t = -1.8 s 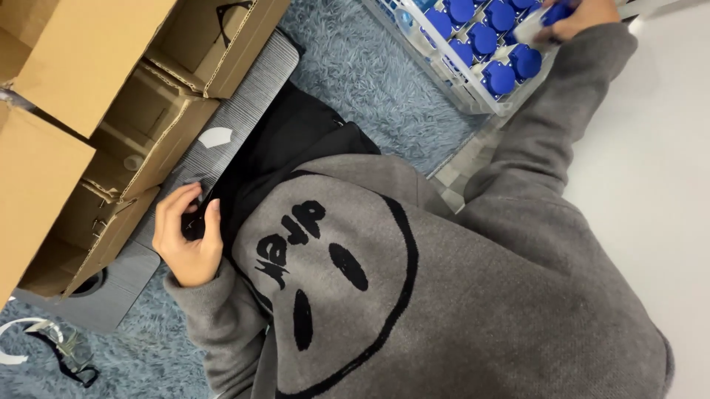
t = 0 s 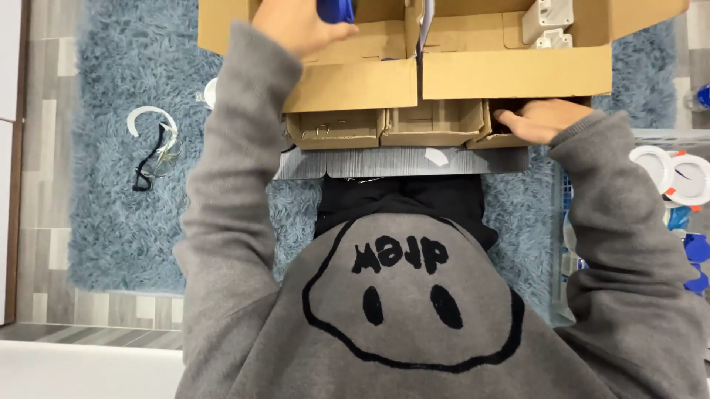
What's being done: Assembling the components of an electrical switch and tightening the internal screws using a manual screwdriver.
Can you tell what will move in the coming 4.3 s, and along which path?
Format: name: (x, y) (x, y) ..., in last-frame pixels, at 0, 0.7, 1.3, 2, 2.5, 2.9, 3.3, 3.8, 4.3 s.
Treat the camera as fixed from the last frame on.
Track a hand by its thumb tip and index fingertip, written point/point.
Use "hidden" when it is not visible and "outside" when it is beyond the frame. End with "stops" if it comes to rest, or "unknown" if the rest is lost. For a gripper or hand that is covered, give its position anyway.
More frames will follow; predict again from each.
blue socket cover with black terminals: (336, 10) (389, 184) (403, 167) stops
black rubber gasket: hidden (534, 110) (460, 171) (410, 171) (408, 163) stops
left hand: (362, 32)/(337, 11) (394, 200)/(389, 169) (407, 182)/(408, 158) (400, 178)/(406, 176) (394, 172)/(401, 172) (394, 175)/(399, 174) (396, 176)/(401, 173) (394, 179)/(397, 180) (411, 186)/(397, 159)
right hand: (497, 109)/(538, 145) (543, 114)/(534, 103) (473, 161)/(472, 158) (420, 172)/(418, 174) (420, 170)/(418, 170) (419, 172)/(416, 172) (419, 173)/(415, 173) (422, 177)/(418, 178) (423, 177)/(418, 177)

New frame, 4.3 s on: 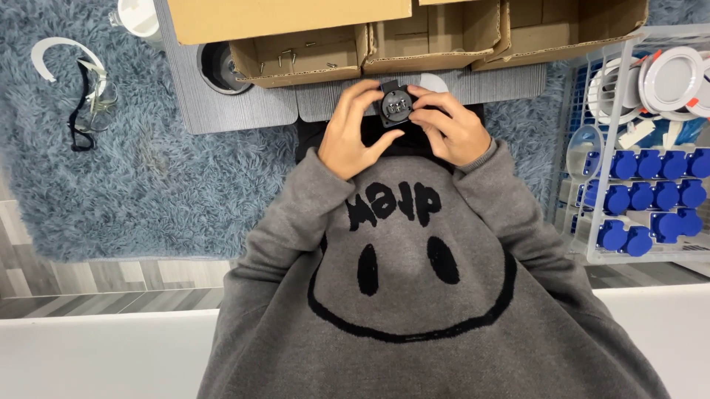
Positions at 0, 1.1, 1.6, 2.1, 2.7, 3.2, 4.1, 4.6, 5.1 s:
blue socket cover with black terminals: (396, 106) (396, 130) (386, 126) (379, 122) (379, 125) (365, 129) (394, 160) (397, 155) (390, 160)
black rubber gasket: (394, 96) (398, 127) (387, 125) (380, 121) (384, 125) (370, 130) hidden hidden hidden
white socket housing: hidden hidden hidden outside outside (491, 118) (418, 148) (420, 154) (405, 150)
left hand: (401, 127)/(383, 95) (404, 159)/(384, 97) (369, 122)/(394, 109) (360, 116)/(381, 104) (376, 141)/(377, 102) (373, 154)/(368, 102) (405, 187)/(397, 135) (404, 182)/(399, 134) (397, 162)/(396, 121)

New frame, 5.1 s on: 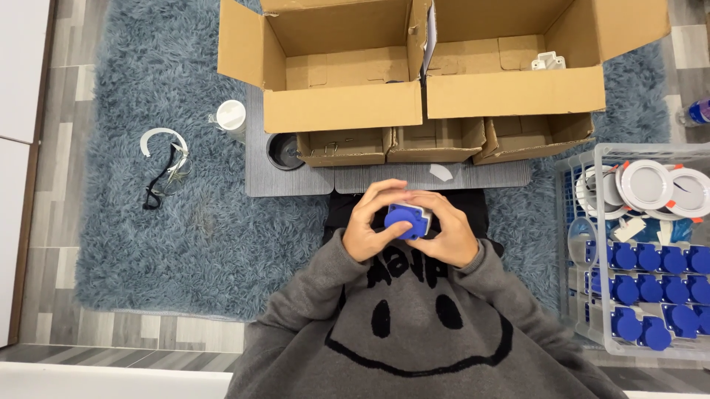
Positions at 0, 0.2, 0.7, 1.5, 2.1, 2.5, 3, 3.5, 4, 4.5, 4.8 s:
blue socket cover with black terminals: (405, 222) (398, 222) (381, 205) (410, 184) (411, 183) (411, 183) (409, 184) (386, 190) (387, 193) (400, 206) (416, 222)
white socket housing: (417, 213) (402, 207) (397, 198) (410, 172) (410, 171) (410, 171) (407, 173) (405, 185) (402, 184) (402, 189) (413, 203)
small white cap: hidden hidden hidden hidden hidden hidden (427, 138) (430, 183) (419, 189) (421, 193) hidden
left hand: (410, 223)/(410, 192) (411, 228)/(407, 184) (398, 203)/(397, 181) (427, 187)/(415, 163) (430, 188)/(415, 162) (429, 188)/(416, 161) (426, 186)/(414, 162) (397, 182)/(402, 167) (395, 187)/(400, 169) (417, 210)/(408, 174) (432, 228)/(417, 185)
right hand: (398, 233)/(406, 201) (393, 229)/(398, 202) (431, 150)/(430, 143) (395, 141)/(417, 163) (402, 138)/(406, 147) (396, 139)/(409, 155) (428, 140)/(422, 128) (433, 187)/(430, 176) (420, 193)/(420, 186) (419, 200)/(424, 193) (433, 187)/(428, 202)

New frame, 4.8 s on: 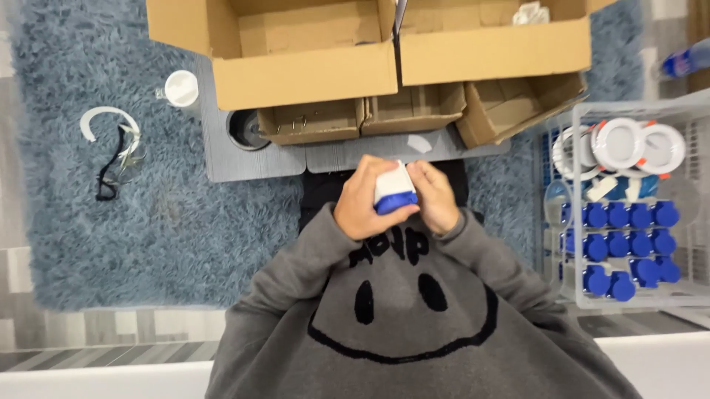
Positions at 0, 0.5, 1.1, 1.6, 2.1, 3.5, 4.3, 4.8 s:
blue socket cover with black terminals: (396, 202) (404, 217) (364, 165) (371, 161) (374, 156) (376, 151) stops
white socket housing: (393, 182) (403, 198) (352, 164) (360, 169) (363, 166) (369, 163) stops
orange-handled screwdriver: hidden hidden hidden hidden (457, 180) (359, 111) (354, 120) (346, 111)
left hand: (413, 208)/(395, 164) (421, 226)/(416, 186) (383, 176)/(357, 146) (391, 179)/(367, 141) (390, 176)/(367, 137) (386, 170)/(365, 136) stops
right hand: (412, 163)/(407, 179) (412, 173)/(401, 180) (399, 182)/(395, 166) (421, 157)/(432, 139) (461, 194)/(447, 173) (376, 113)/(382, 95) (370, 118)/(375, 101) (360, 110)/(364, 93)

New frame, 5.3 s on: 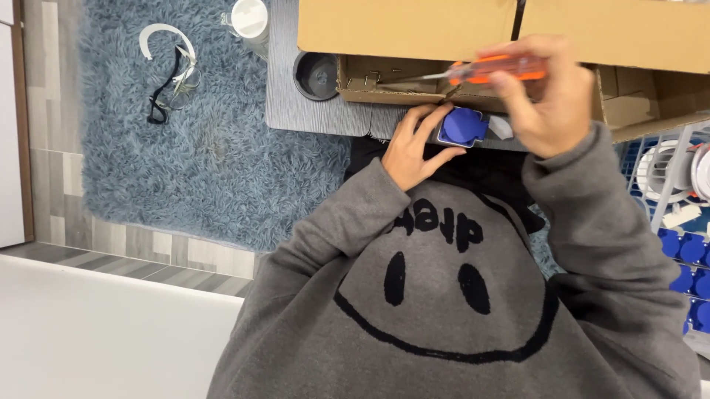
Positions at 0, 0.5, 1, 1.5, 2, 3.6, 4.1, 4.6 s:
white socket housing: (456, 137) (456, 140) (456, 140) (456, 140) (456, 140) (471, 138) stops
orange-handled screwdriver: (472, 73) (565, 75) (482, 79) (506, 74) (579, 98) (566, 72) hidden hidden
small metal screw: hidden (404, 77) (398, 70) (403, 66) (400, 95) (497, 115) hidden hidden
left hand: (463, 151)/(448, 106) (395, 105)/(374, 75) (360, 108)/(373, 114) (368, 107)/(374, 103) (406, 102)/(398, 86) (465, 150)/(469, 139) (461, 147)/(468, 139) (458, 143)/(467, 138)
right hand: (497, 69)/(515, 51) (634, 63)/(658, 51) (509, 80)/(530, 62) (546, 76)/(566, 59) (678, 101)/(687, 72) (592, 69)/(570, 70) unknown

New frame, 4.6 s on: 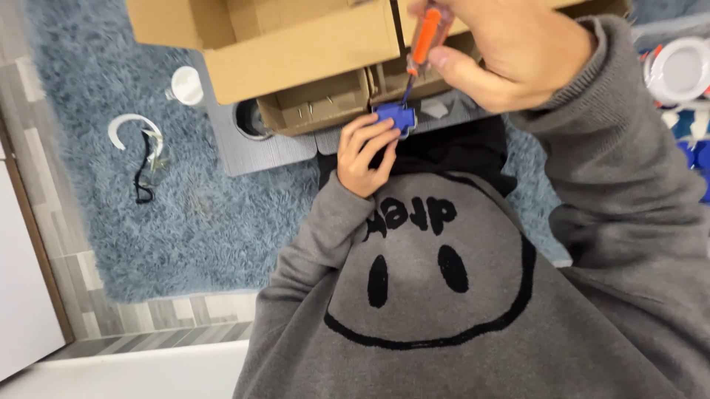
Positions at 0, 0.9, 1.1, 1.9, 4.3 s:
orange-handled screwdriver: hidden (390, 66) (389, 71) (397, 79) hidden

